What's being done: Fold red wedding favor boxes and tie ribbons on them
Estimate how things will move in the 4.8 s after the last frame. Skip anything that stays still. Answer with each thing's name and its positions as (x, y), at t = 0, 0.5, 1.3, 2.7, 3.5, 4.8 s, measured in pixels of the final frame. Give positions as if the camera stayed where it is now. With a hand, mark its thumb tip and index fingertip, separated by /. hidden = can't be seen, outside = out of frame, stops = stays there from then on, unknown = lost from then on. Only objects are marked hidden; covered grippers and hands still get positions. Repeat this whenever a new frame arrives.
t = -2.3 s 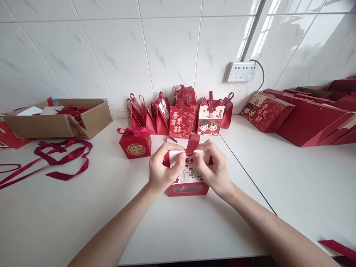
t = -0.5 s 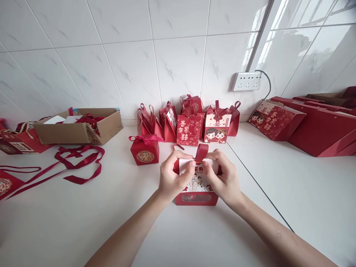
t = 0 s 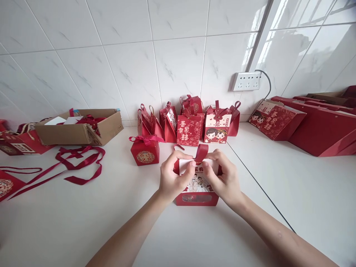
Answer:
red favor box with window, white couple card and ribbon loop: (197, 184) (197, 184) (197, 184) (197, 184) (198, 182) (209, 148)
left hand: (195, 161)/(191, 162) (194, 162)/(191, 162) (194, 161)/(191, 162) (194, 160)/(191, 161) (195, 161)/(191, 164) (197, 166)/(184, 141)
right hand: (204, 161)/(203, 165) (204, 161)/(204, 166) (204, 161)/(204, 165) (203, 161)/(205, 166) (205, 163)/(205, 153) (227, 144)/(218, 139)

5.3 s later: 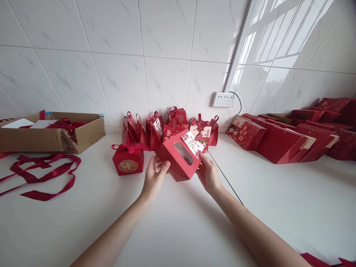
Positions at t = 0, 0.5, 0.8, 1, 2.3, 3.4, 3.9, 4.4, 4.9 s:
red favor box with window, white couple card and ribbon loop: (182, 154) (181, 157) (180, 157) (183, 151) (183, 150) (190, 156) (179, 147) (177, 154) (177, 153)
left hand: (170, 160)/(166, 156) (173, 164)/(172, 166) (172, 162)/(169, 168) (168, 160)/(167, 160) (172, 173)/(170, 158) (174, 164)/(171, 158) (169, 161)/(171, 158) (166, 163)/(169, 157) (166, 165)/(170, 156)
right hand: (199, 152)/(193, 154) (193, 159)/(190, 157) (194, 158)/(191, 155) (200, 154)/(196, 153) (204, 154)/(195, 149) (208, 152)/(201, 153) (198, 164)/(192, 150) (195, 169)/(189, 158) (197, 171)/(192, 158)

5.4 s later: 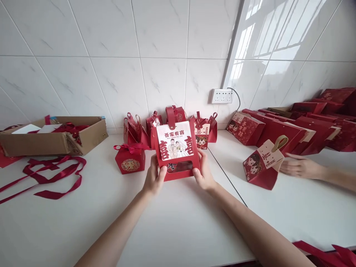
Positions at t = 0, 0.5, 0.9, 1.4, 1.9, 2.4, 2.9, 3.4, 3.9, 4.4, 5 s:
red favor box with window, white couple card and ribbon loop: (176, 150) (182, 169) (180, 174) (181, 174) (180, 173) (181, 174) (181, 174) (182, 174) (181, 170) (181, 170) (186, 155)
left hand: (164, 161)/(163, 153) (177, 179)/(176, 162) (176, 175)/(176, 169) (175, 175)/(174, 172) (175, 175)/(175, 175) (176, 176)/(178, 171) (176, 176)/(179, 169) (176, 176)/(177, 172) (176, 170)/(174, 164) (175, 172)/(175, 165) (177, 174)/(169, 155)
right hand: (191, 164)/(191, 148) (197, 153)/(189, 155) (192, 160)/(188, 161) (191, 163)/(189, 161) (180, 148)/(182, 132) (197, 143)/(189, 145) (185, 154)/(183, 155) (187, 158)/(184, 151) (186, 165)/(186, 154) (187, 165)/(185, 160) (191, 158)/(189, 153)

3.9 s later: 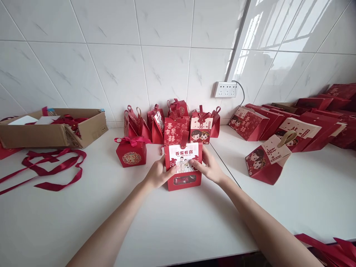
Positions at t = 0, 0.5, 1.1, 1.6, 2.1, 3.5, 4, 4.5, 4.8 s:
red favor box with window, white couple card and ribbon loop: (184, 165) (184, 166) (188, 151) (191, 148) (178, 145) (187, 140) (185, 145) (182, 147) (179, 148)
left hand: (179, 165)/(176, 159) (178, 167)/(177, 161) (179, 170)/(171, 151) (177, 164)/(168, 148) (178, 165)/(163, 145) (174, 158)/(171, 148) (165, 153)/(165, 146) (153, 148)/(161, 147) (151, 148)/(159, 146)
right hand: (189, 160)/(189, 149) (190, 160)/(188, 155) (193, 153)/(191, 149) (197, 151)/(192, 146) (189, 155)/(185, 150) (198, 148)/(199, 154) (197, 150)/(193, 151) (186, 164)/(185, 165) (183, 165)/(183, 166)

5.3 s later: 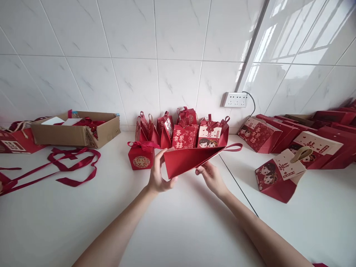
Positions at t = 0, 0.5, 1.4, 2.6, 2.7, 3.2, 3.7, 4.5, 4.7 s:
red favor box with window, white couple card and ribbon loop: (189, 159) (191, 159) (195, 158) (197, 154) (198, 152) (193, 154) (193, 160) (192, 155) (193, 154)
left hand: (178, 177)/(167, 149) (180, 175)/(172, 147) (185, 177)/(171, 150) (183, 179)/(172, 152) (183, 179)/(172, 152) (180, 173)/(172, 152) (179, 175)/(172, 153) stops
right hand: (197, 165)/(196, 168) (198, 164)/(198, 170) (197, 167)/(195, 167) (205, 163)/(203, 169) (205, 162)/(203, 170) (206, 159)/(204, 168) (205, 160)/(205, 165) (208, 158)/(206, 166) (208, 157)/(206, 167)

